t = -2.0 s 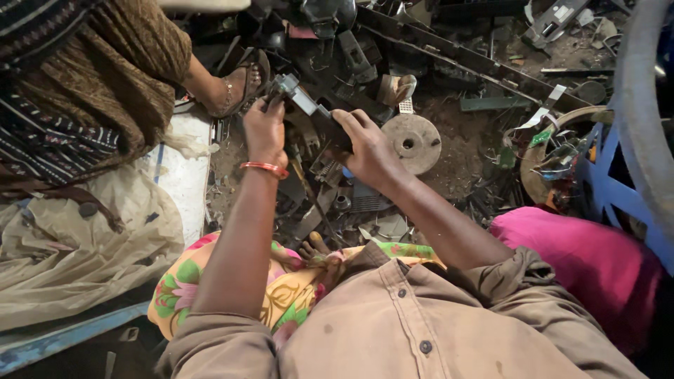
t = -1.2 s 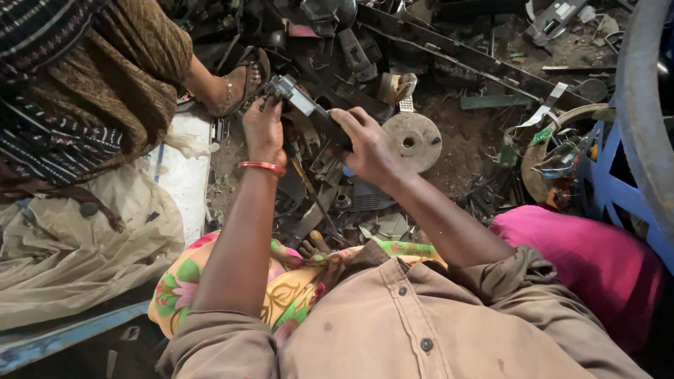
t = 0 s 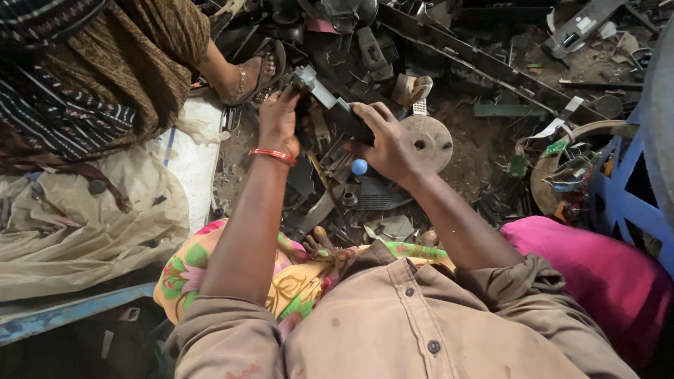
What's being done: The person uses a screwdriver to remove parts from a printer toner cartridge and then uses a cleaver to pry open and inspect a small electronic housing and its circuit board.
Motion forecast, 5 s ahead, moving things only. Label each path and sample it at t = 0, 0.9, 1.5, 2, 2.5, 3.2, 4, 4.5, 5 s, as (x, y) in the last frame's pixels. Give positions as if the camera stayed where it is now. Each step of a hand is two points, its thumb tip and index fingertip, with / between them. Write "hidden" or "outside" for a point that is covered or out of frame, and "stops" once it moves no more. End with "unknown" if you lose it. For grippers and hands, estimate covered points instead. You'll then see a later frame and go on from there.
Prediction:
black toner cartridge section: (339, 112) (346, 120) (353, 134) (343, 122) (361, 163) (390, 130) (377, 138) (409, 146) (453, 147)
green-handled screwdriver: (314, 163) hidden hidden hidden hidden (312, 116) (267, 115) (371, 140) (393, 121)
left hand: (295, 80)/(299, 83) (312, 98)/(303, 89) (320, 106)/(315, 95) (318, 107)/(314, 91) (393, 103)/(393, 92) (308, 43)/(296, 32) (247, 88)/(199, 87) (382, 140)/(326, 79) (398, 121)/(380, 94)
right hand: (347, 146)/(352, 104) (343, 146)/(354, 106) (348, 136)/(355, 113) (348, 137)/(354, 113) (357, 154)/(363, 147) (409, 116)/(406, 111) (398, 124)/(373, 128) (435, 116)/(396, 118) (454, 143)/(456, 145)

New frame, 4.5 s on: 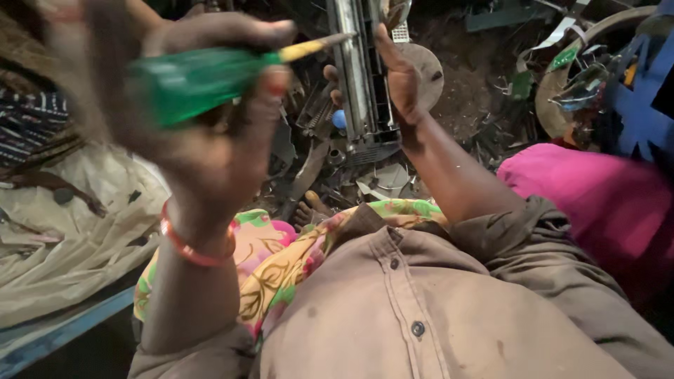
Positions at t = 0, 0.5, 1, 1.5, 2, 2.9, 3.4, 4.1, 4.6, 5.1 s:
black toner cartridge section: (363, 74) (426, 67) (432, 80) (431, 78) (431, 75) (432, 74) (428, 74) (424, 74) (426, 69) (419, 78)
green-handled screwdriver: (242, 69) (312, 42) (356, 52) (364, 53) (364, 51) (374, 44) (380, 40) (382, 45) (381, 42) (376, 42)
left hand: (273, 68)/outside (323, 40)/(277, 4) (371, 59)/(358, 23) (381, 57)/(367, 23) (378, 58)/(368, 23) (375, 46)/(390, 18) (366, 26)/(375, 15) (362, 31)/(368, 20) (374, 45)/(374, 7) (373, 29)/(354, 6)
right hand: (386, 28)/(341, 41) (426, 61)/(430, 63) (432, 74)/(450, 85) (426, 77)/(437, 81) (427, 75)/(437, 81) (425, 74)/(434, 78) (421, 72)/(430, 76) stops

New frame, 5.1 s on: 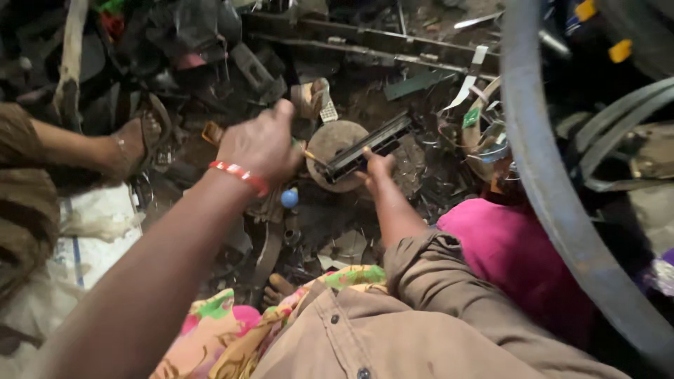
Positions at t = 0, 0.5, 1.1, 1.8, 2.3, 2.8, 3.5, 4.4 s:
green-handled screwdriver: (303, 152) (305, 145) (302, 144) (307, 148) (307, 147) (305, 135) (292, 143) (296, 155)
left hand: (297, 144)/(278, 129) (309, 136)/(285, 117) (299, 140)/(297, 116) (292, 142)/(300, 121) (309, 141)/(304, 114) (305, 126)/(300, 103) (298, 130)/(274, 121) (292, 140)/(277, 129)

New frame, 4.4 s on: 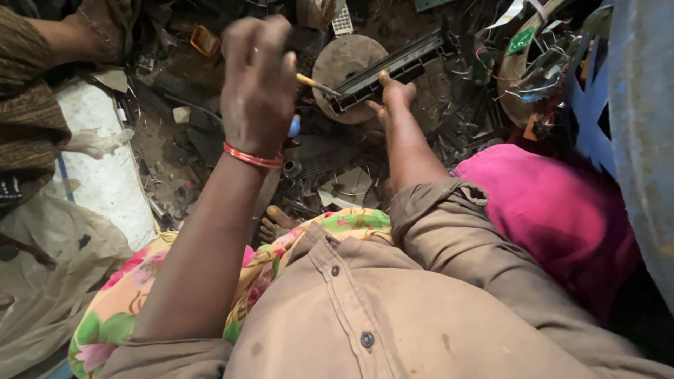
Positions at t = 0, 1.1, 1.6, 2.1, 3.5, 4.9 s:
black toner cartridge section: (386, 73) (387, 76) (385, 76) (382, 81) (312, 80) (309, 83)
green-handled screwdriver: (299, 78) (257, 61) (245, 75) hidden hidden hidden
long metal blade strip: hidden hidden hidden hidden (307, 63) (353, 99)
left hand: (295, 57)/(276, 39) (239, 56)/(220, 62) (250, 53)/(224, 35) outside (252, 157)/(249, 144) (259, 127)/(260, 123)
right hand: (382, 74)/(396, 76) (383, 77)/(397, 80) (382, 73)/(398, 77) (381, 77)/(390, 78) (330, 72)/(333, 71) (334, 83)/(321, 96)

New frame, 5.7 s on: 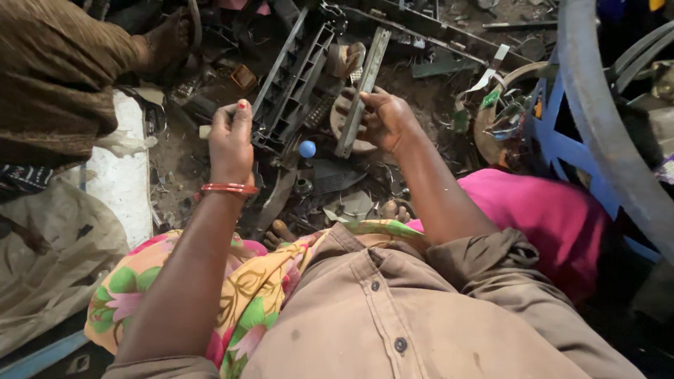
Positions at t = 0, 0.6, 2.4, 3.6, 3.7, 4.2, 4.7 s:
black toner cartridge section: (290, 82) outside hidden hidden hidden hidden hidden
long metal blade strip: (363, 93) hidden hidden (337, 110) (333, 115) hidden hidden
black toner cartridge with white labels: hidden hidden hidden (305, 86) (298, 92) (298, 107) (299, 101)
left hand: (241, 104)/(247, 108) outside outside (232, 154)/(229, 135) (223, 162)/(219, 144) (230, 179)/(225, 164) (226, 178)/(226, 163)
right hand: (364, 92)/(354, 85) (322, 76)/(316, 82) (328, 45)/(313, 46) (352, 66)/(332, 70) (361, 68)/(335, 71) (350, 75)/(329, 73) (359, 57)/(334, 58)

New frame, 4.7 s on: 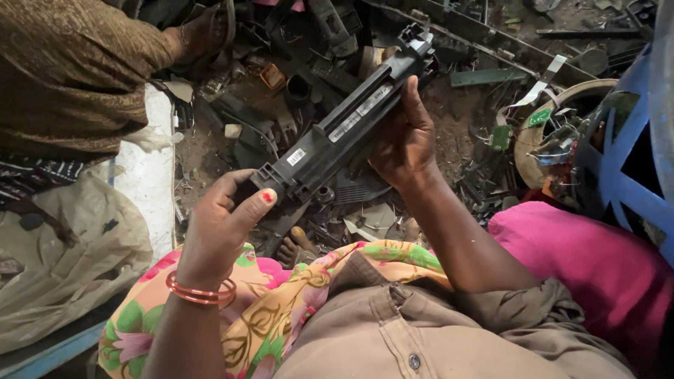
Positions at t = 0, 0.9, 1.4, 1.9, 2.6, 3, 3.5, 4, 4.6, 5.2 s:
long metal blade strip: hidden hidden hidden hidden hidden hidden hidden (357, 119) (353, 104) (367, 105)
black toner cartridge with white labels: (348, 121) (338, 109) (334, 113) (331, 113) (337, 122) (340, 125) (344, 129) (324, 125) (284, 138) (305, 159)
left hand: (267, 195)/(267, 177) (310, 182)/(302, 148) (304, 182)/(292, 152) (303, 184)/(288, 149) (300, 183)/(277, 148) (321, 200)/(301, 173) (327, 212)/(334, 202) (283, 178)/(270, 158) (254, 163)/(237, 149) (278, 174)/(270, 160)
right hand: (414, 78)/(388, 77) (385, 87)/(348, 84) (365, 100)/(330, 102) (360, 101)/(331, 107) (378, 88)/(348, 99) (393, 87)/(365, 89) (400, 81)/(370, 84) (395, 76)/(350, 87) (354, 104)/(348, 96) (394, 75)/(341, 81)

